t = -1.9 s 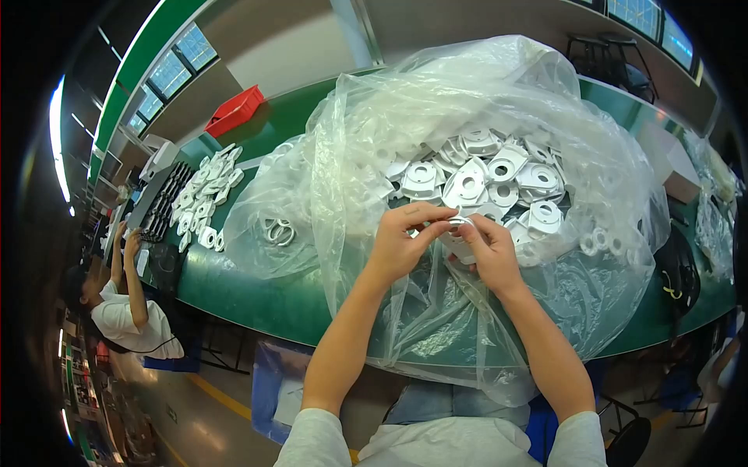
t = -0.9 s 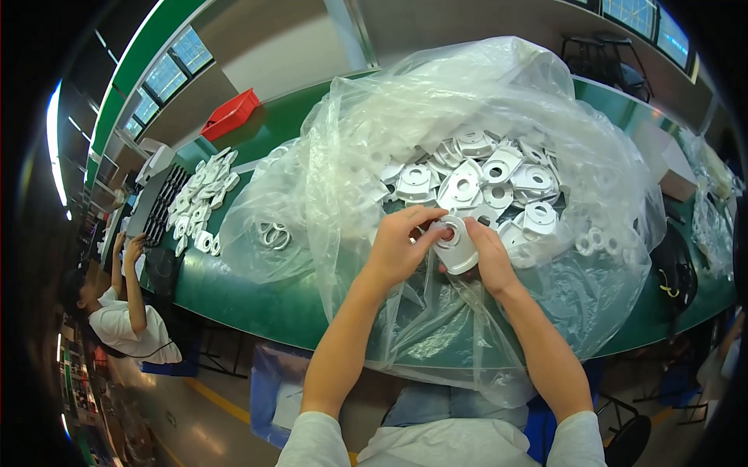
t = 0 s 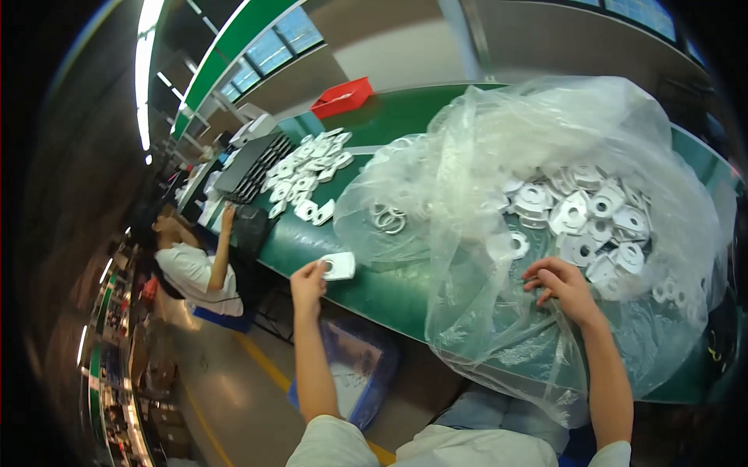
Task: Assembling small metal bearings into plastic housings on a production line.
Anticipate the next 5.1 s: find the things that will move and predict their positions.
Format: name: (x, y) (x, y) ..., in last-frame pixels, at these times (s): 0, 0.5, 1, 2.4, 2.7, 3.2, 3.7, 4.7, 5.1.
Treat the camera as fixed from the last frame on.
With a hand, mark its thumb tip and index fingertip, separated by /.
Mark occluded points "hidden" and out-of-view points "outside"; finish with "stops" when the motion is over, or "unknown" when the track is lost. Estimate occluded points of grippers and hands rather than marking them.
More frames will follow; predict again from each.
white plastic housing: (338, 266) (318, 232) stops
white plastic housing: (532, 198) (532, 198) (523, 203) (540, 241) (545, 263) (535, 241) (538, 241) (544, 260) (543, 262)
small round bearing: hidden hidden (696, 286) (574, 231) (579, 234) (544, 236) (544, 237) (544, 248) (542, 250)
left hand: (323, 263)/(326, 262) (520, 228)/(524, 209) (523, 227)/(513, 220) (525, 252)/(539, 236) (538, 287)/(550, 251) (546, 267)/(537, 230) (535, 237)/(535, 227) (381, 222)/(379, 218) (362, 210)/(364, 205)
right hand: (540, 272)/(530, 271) (570, 280)/(570, 242) (697, 287)/(701, 284) (581, 230)/(580, 227) (575, 236)/(580, 229) (550, 259)/(550, 251) (558, 252)/(559, 235) (554, 250)/(541, 246) (552, 251)/(540, 247)

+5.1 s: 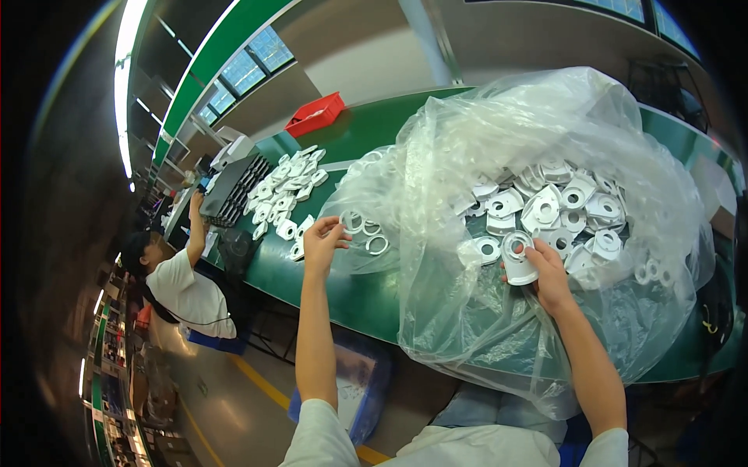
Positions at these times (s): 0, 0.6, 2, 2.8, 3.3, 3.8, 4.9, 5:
white plastic housing: (519, 258) (520, 251) (522, 250) (524, 256) (518, 270) (520, 260) (290, 232) (290, 232)
small round bearing: (518, 246) (519, 241) (522, 240) (522, 245) (515, 261) (517, 250) hidden hidden
thin white ring: (349, 222) (513, 227) (522, 238) (523, 243) (516, 259) (517, 249) hidden hidden
left hand: (340, 224)/(341, 220) (501, 223)/(502, 223) (503, 228)/(504, 226) (508, 240)/(510, 242) (513, 248)/(513, 242) (515, 257)/(518, 235) (328, 240)/(326, 228) (410, 238)/(413, 226)
right hand: (527, 247)/(516, 244) (537, 236)/(516, 241) (522, 252)/(516, 234) (530, 244)/(520, 246) (522, 247)/(515, 263) (539, 234)/(518, 252) (536, 243)/(520, 260) (535, 245)/(521, 261)

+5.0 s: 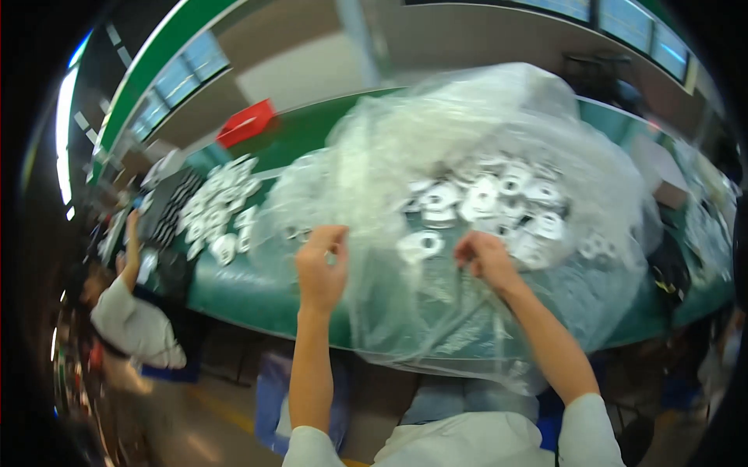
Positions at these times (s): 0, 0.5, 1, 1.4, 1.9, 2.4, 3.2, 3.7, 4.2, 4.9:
white plastic housing: (421, 245) (401, 246) (475, 248) (468, 255) (475, 249) (477, 251) (481, 249) (469, 251) stops
small round bearing: hidden hidden hidden (623, 208) (475, 233) (473, 238) (476, 240) (466, 242) stops
thin white ring: (308, 254) (308, 254) (308, 254) (308, 254) (308, 254) (308, 254) (308, 254) (298, 258) (456, 240) (462, 241)
left hand: (343, 244)/(344, 231) (406, 259)/(403, 235) (475, 244)/(477, 238) (465, 241)/(466, 242) (469, 247)/(472, 228) (465, 238)/(471, 232) (412, 216)/(415, 205) (297, 261)/(291, 259) (453, 226)/(453, 221) (462, 229)/(465, 223)
right hand: (471, 235)/(459, 253) (648, 229)/(644, 225) (616, 216)/(619, 217) (628, 202)/(628, 199) (485, 250)/(484, 240) (477, 250)/(472, 232) (478, 247)/(472, 240) (479, 234)/(465, 242) (486, 228)/(463, 240) (471, 249)/(461, 244)

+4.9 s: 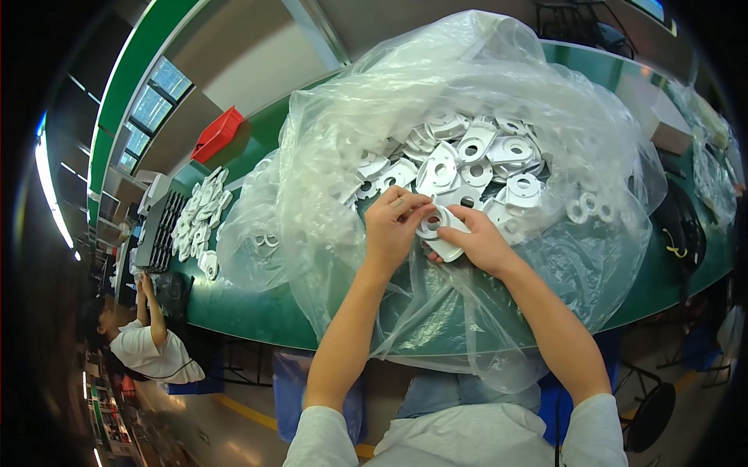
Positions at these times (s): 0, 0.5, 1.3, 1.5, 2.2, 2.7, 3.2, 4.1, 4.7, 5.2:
white plastic housing: (443, 232) (440, 231) (441, 227) (444, 224) (443, 228) (439, 239) (439, 244) (282, 304) (217, 273) (217, 273)
small round bearing: (432, 221) (433, 220) (438, 213) (442, 210) (439, 214) (438, 227) (436, 233) (277, 309) hidden hidden
thin white ring: (429, 221) (429, 223) (437, 214) (442, 210) (439, 214) (437, 224) (436, 233) (276, 309) hidden hidden
left hand: (428, 207)/(430, 199) (418, 211)/(419, 202) (421, 208)/(422, 197) (421, 209)/(424, 201) (424, 214)/(428, 208) (429, 224)/(431, 209) (437, 225)/(435, 217) (266, 311)/(262, 303) (330, 217)/(329, 208) (394, 198)/(383, 193)
right hand: (440, 228)/(430, 223) (440, 232)/(430, 220) (445, 230)/(434, 214) (448, 227)/(438, 209) (445, 224)/(433, 214) (445, 216)/(437, 232) (449, 212)/(437, 235) (456, 212)/(441, 237) (441, 239)/(440, 246) (640, 185)/(635, 177)

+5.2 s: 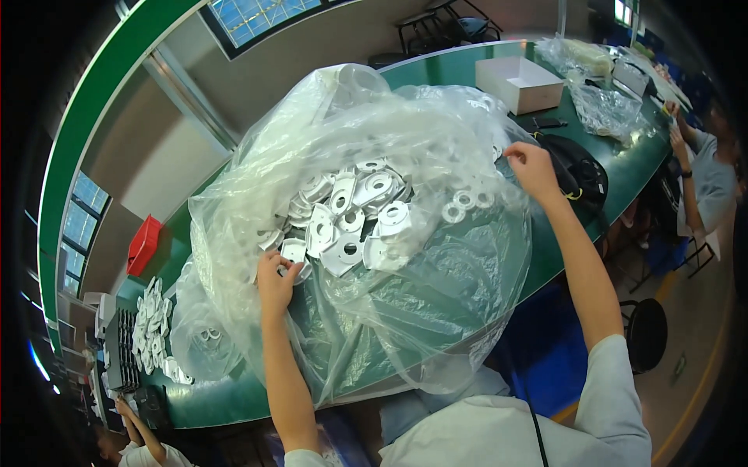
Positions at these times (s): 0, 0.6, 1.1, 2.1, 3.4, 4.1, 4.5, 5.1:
white plastic housing: (292, 251) (276, 255) (303, 263) (332, 274) (330, 284) (324, 278) stops
small round bearing: hidden (509, 147) (387, 217) (330, 261) (329, 273) (324, 267) stops
thin white ring: hidden hidden hidden hidden (211, 336) (323, 267) stops
left hand: (297, 266)/(288, 265) (280, 267)/(271, 255) (285, 254)/(295, 250) (323, 268)/(323, 244) (206, 337)/(205, 334) (312, 273)/(313, 272) (317, 276)/(317, 277) (310, 274)/(307, 271)
right hand: (511, 158)/(504, 153) (514, 144)/(512, 148) (392, 198)/(392, 199) (335, 251)/(335, 247) (336, 258)/(327, 269) (333, 254)/(322, 265) (332, 278)/(322, 265) (331, 282)/(320, 267)

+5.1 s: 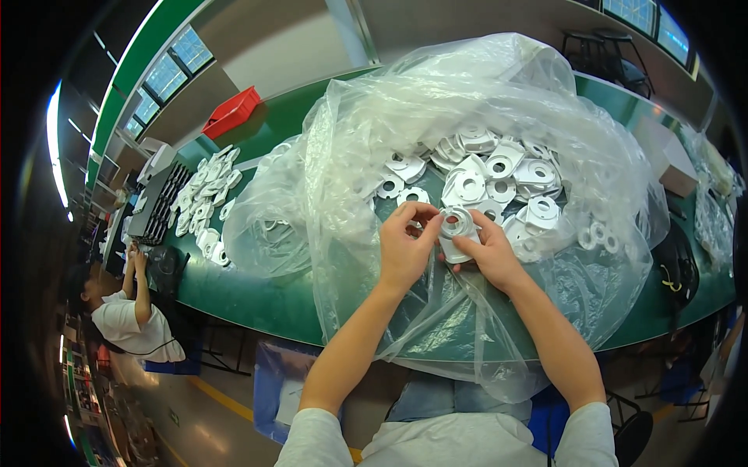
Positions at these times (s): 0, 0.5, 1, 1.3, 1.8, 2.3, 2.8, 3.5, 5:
white plastic housing: (458, 235) (456, 236) (455, 237) (457, 239) (454, 251) (455, 263) (454, 261) (453, 249) hidden
small round bearing: (453, 221) (451, 223) (451, 224) (452, 227) (449, 244) (448, 257) (448, 253) (448, 239) hidden
thin white ring: (453, 221) (451, 223) (451, 224) (452, 225) (449, 242) (448, 256) (448, 252) (448, 237) hidden
left hand: (439, 218)/(436, 214) (437, 218)/(435, 210) (436, 218)/(437, 216) (438, 222)/(440, 219) (442, 230)/(443, 224) (438, 249)/(442, 238) (442, 240)/(443, 234) (442, 237)/(447, 220) (425, 217)/(407, 200)
right hand: (455, 238)/(448, 217) (455, 237)/(446, 218) (453, 239)/(446, 221) (457, 230)/(447, 225) (455, 230)/(449, 249) (462, 224)/(449, 256) (453, 236)/(453, 255) (460, 228)/(446, 235) (508, 245)/(497, 240)

